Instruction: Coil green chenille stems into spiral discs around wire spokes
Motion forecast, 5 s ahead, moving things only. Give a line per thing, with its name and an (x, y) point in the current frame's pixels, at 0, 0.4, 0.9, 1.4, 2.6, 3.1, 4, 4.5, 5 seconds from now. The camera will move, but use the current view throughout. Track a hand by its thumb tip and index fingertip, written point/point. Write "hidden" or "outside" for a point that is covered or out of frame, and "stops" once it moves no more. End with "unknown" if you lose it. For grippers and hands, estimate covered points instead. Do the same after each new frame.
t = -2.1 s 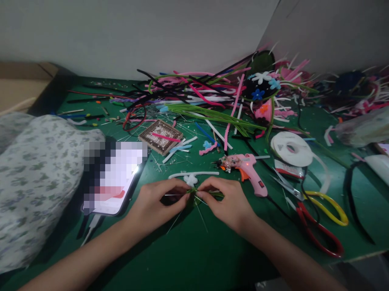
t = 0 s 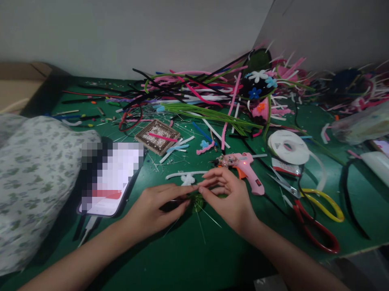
right hand: (202, 188)/(204, 178) (203, 188)/(206, 183) (203, 189)/(208, 185) (204, 189)/(208, 184) (203, 189)/(207, 181) (204, 193)/(210, 187) (207, 189)/(219, 188) (207, 185)/(212, 185) (210, 180)/(213, 179)

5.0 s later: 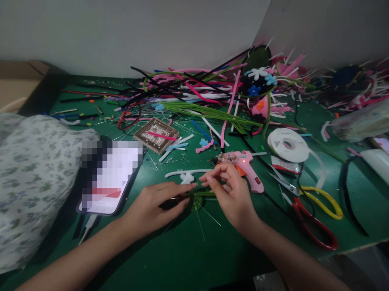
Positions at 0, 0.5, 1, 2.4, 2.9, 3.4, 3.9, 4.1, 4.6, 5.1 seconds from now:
right hand: (209, 178)/(212, 177) (212, 178)/(214, 175) (204, 189)/(203, 187) (200, 196)/(204, 190) (200, 196)/(203, 191) (199, 197)/(203, 190) (201, 196)/(201, 192) (199, 196)/(197, 198) (199, 194)/(201, 193) (199, 196)/(197, 195)

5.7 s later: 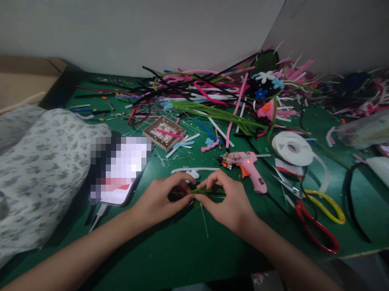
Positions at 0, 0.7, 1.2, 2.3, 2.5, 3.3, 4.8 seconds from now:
left hand: (190, 195)/(194, 183) (192, 196)/(194, 184) (192, 195)/(194, 187) (189, 188)/(196, 181) (191, 192)/(196, 186) (194, 198)/(199, 192) (194, 196)/(196, 193)
right hand: (200, 195)/(210, 191) (202, 191)/(209, 190) (201, 195)/(210, 192) (207, 187)/(209, 185) (207, 188)/(208, 186) (206, 190)/(207, 182) (213, 206)/(207, 205)

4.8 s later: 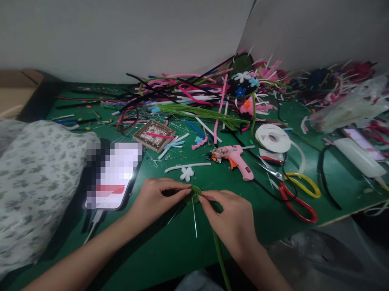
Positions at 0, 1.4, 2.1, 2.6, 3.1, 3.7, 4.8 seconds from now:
green chenille spiral on wire spokes: (193, 196) (188, 185) (186, 181) (188, 185) stops
pink hot glue gun: (233, 156) (233, 156) (227, 155) (219, 161) stops
left hand: (188, 191)/(190, 188) (184, 183)/(184, 182) (182, 179)/(181, 179) (184, 182)/(184, 183) stops
right hand: (206, 196)/(201, 196) (230, 157)/(226, 141) (229, 162)/(235, 157) (220, 168)/(226, 164) stops

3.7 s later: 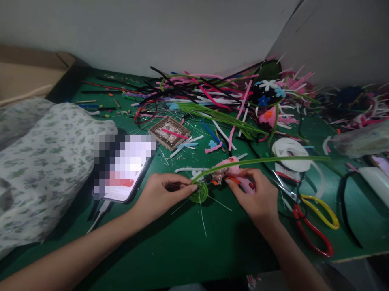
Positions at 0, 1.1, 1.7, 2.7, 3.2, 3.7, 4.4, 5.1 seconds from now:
pink hot glue gun: (232, 171) (233, 170) (235, 169) (234, 169) (235, 171) (239, 166) stops
right hand: (230, 179)/(240, 176) (231, 179)/(240, 175) (233, 178)/(243, 175) (233, 178)/(243, 174) (234, 178)/(244, 174) (249, 172)/(264, 168) (220, 189)/(215, 185) (206, 199)/(205, 190)

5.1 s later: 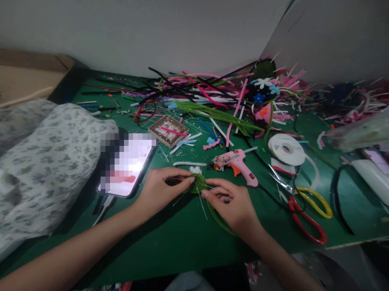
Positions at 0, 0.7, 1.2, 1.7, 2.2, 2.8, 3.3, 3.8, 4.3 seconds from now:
green chenille spiral on wire spokes: (198, 184) (198, 182) (199, 184) (197, 182) (203, 180) (205, 204) (203, 201) (202, 205) (200, 206)
left hand: (193, 179)/(193, 177) (193, 179)/(193, 175) (193, 180)/(193, 177) (192, 179)/(192, 175) (196, 187)/(200, 175) (200, 193)/(199, 196) (196, 195)/(198, 198) (197, 199)/(197, 199) (199, 197)/(195, 202)
right hand: (205, 191)/(204, 183) (198, 186)/(201, 182) (199, 184)/(200, 185) (204, 185)/(203, 181) (211, 176)/(210, 175) (207, 190)/(209, 198) (205, 190)/(197, 185) (207, 192)/(189, 183) (202, 189)/(191, 176)

